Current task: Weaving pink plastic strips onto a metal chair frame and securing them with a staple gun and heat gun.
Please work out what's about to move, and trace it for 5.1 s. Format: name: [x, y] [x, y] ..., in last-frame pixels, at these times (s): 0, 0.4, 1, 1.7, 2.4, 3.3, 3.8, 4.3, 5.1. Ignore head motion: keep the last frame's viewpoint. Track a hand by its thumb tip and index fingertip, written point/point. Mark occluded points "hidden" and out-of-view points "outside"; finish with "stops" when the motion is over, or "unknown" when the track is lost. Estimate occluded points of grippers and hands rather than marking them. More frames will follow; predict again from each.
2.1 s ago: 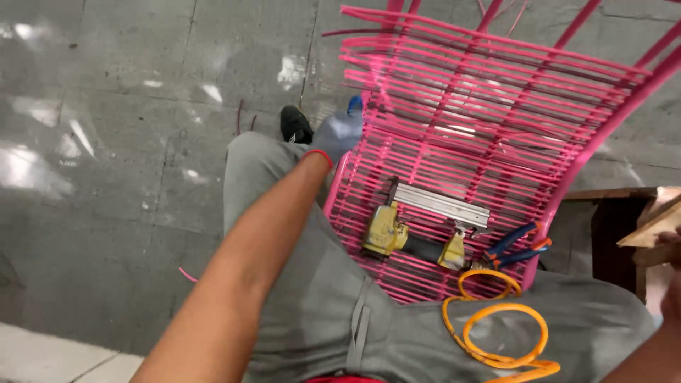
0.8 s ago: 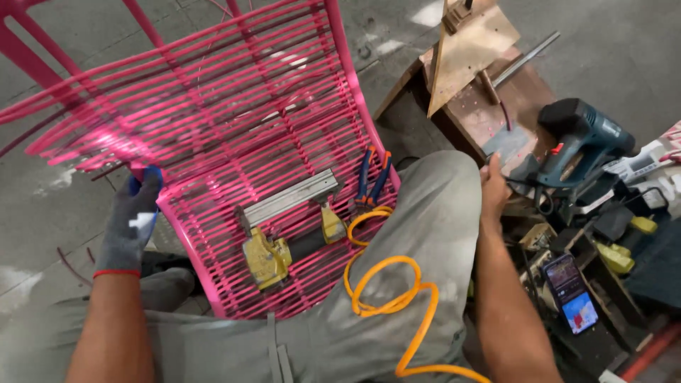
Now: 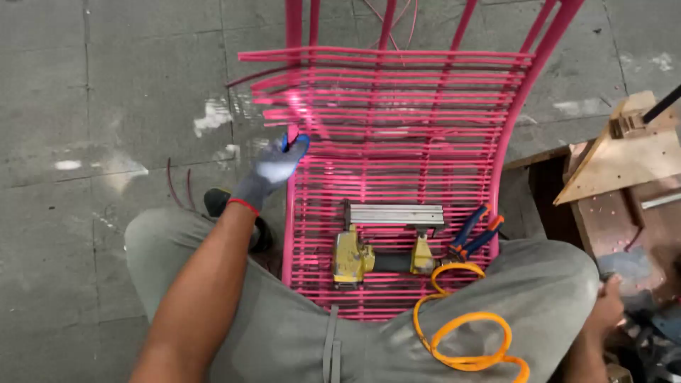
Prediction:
wooden-handled knife: hidden hidden hidden [315, 138] [309, 127] [309, 122] stops
left hand: [306, 135]/[304, 138] [306, 137]/[303, 140] [301, 114]/[304, 119] [300, 111]/[302, 120] [299, 108]/[299, 123] [299, 106]/[301, 118] [302, 104]/[304, 115] [303, 103]/[303, 110] [299, 103]/[297, 112]
right hand: [613, 276]/[599, 277] [622, 276]/[600, 283] [545, 133]/[535, 147] [310, 138]/[318, 140] [305, 134]/[318, 125] [303, 143]/[318, 120] [305, 140]/[322, 119] [306, 140]/[320, 118] [306, 139]/[314, 133]

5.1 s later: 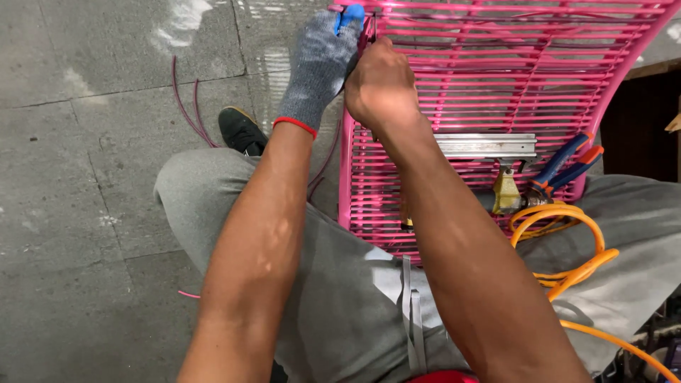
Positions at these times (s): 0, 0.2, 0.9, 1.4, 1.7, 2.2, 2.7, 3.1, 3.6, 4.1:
wooden-handled knife: [373, 37] [375, 37] [378, 123] [381, 125] [381, 124] [381, 124] [379, 123] [375, 120] [397, 85] [375, 151]
left hand: [360, 12]/[349, 25] [359, 5]/[351, 23] [353, 14]/[348, 18] [349, 31]/[347, 23] [350, 34]/[348, 28] [350, 34]/[348, 29] [349, 31]/[349, 22] [347, 26]/[345, 18] [346, 1]/[349, 15] [374, 9]/[355, 12]
right hand: [367, 68]/[376, 58] [365, 63]/[373, 56] [364, 56]/[364, 74] [365, 61]/[371, 70] [369, 60]/[369, 79] [371, 52]/[375, 65] [368, 55]/[366, 79] [362, 57]/[361, 78] [381, 85]/[393, 93] [364, 160]/[378, 142]

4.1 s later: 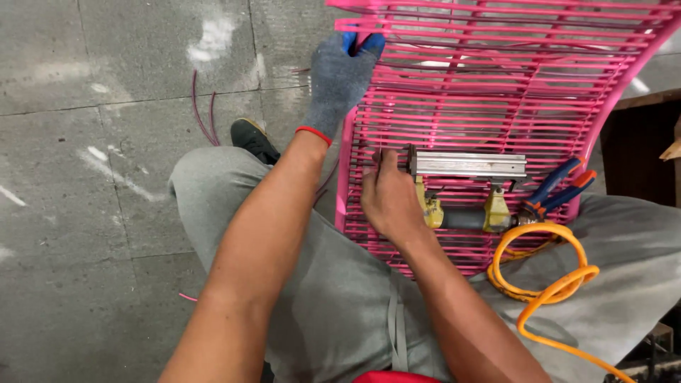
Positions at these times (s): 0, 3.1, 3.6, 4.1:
wooden-handled knife: [378, 162] [378, 196] stops
teal and black heat gun: hidden hidden [450, 284] outside
left hand: [380, 37]/[363, 39] [245, 6]/[263, 5] [489, 314]/[457, 238] outside

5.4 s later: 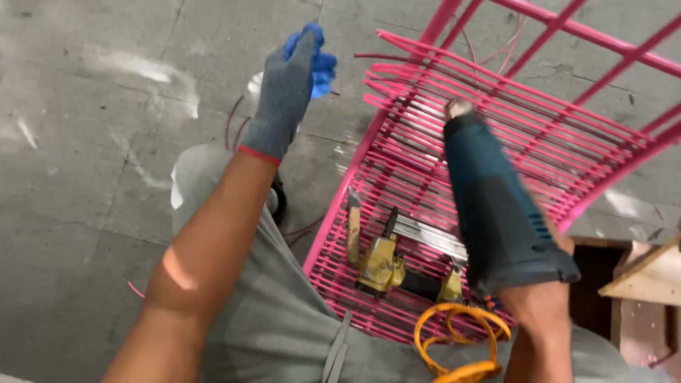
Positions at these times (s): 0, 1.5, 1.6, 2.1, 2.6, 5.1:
teal and black heat gun: [495, 202] [408, 186] [408, 188] [424, 167] [417, 167] [418, 167]
left hand: [318, 45]/[330, 57] [351, 51]/[364, 67] [354, 50]/[369, 70] [360, 56]/[382, 69] [357, 47]/[369, 48] [389, 222]/[417, 145]
right hand: [487, 232]/[511, 183] [417, 223]/[422, 158] [416, 215]/[423, 153] [426, 196]/[438, 138] [418, 195]/[428, 139] unknown

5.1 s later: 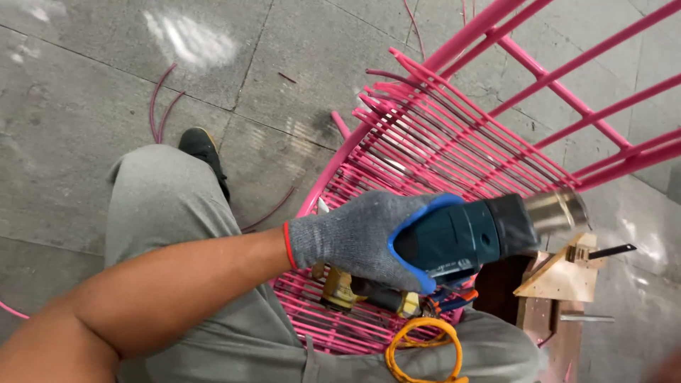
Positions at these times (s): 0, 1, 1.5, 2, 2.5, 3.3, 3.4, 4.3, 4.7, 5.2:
teal and black heat gun: [463, 236] [429, 213] [423, 213] [437, 213] [457, 198] [471, 192] [459, 198] [475, 184] [476, 183] [460, 186]
left hand: [424, 296]/[461, 207] [361, 105]/[353, 92] [362, 109]/[354, 94] [358, 109]/[355, 93] [356, 107]/[354, 94] [355, 107]/[353, 98] [350, 107]/[355, 96] [359, 112]/[361, 103] [355, 112]/[359, 102] [348, 110]/[351, 102]

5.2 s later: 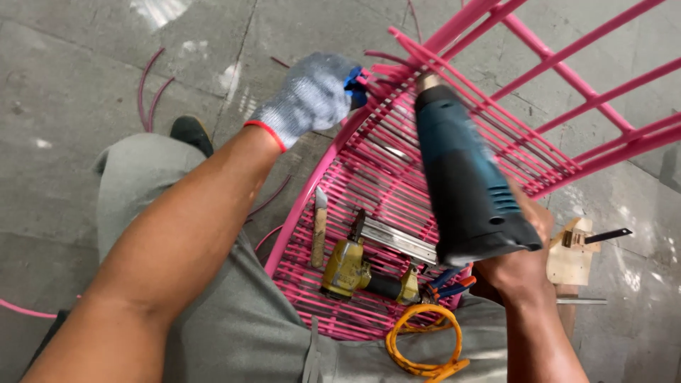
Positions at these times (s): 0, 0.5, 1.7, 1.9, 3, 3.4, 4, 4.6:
teal and black heat gun: [468, 176] [423, 197] [453, 184] [432, 193] [523, 246] hidden hidden [533, 323]
left hand: [354, 101]/[358, 93] [356, 97]/[356, 92] [374, 96]/[367, 93] [377, 96]/[368, 90] [369, 92]/[388, 80] [382, 120]/[383, 102] [390, 121]/[379, 111] [368, 116]/[363, 100]
right hand: [460, 218]/[470, 186] [433, 230]/[439, 200] [463, 213]/[469, 178] [446, 222]/[451, 185] [526, 279]/[534, 257] unknown

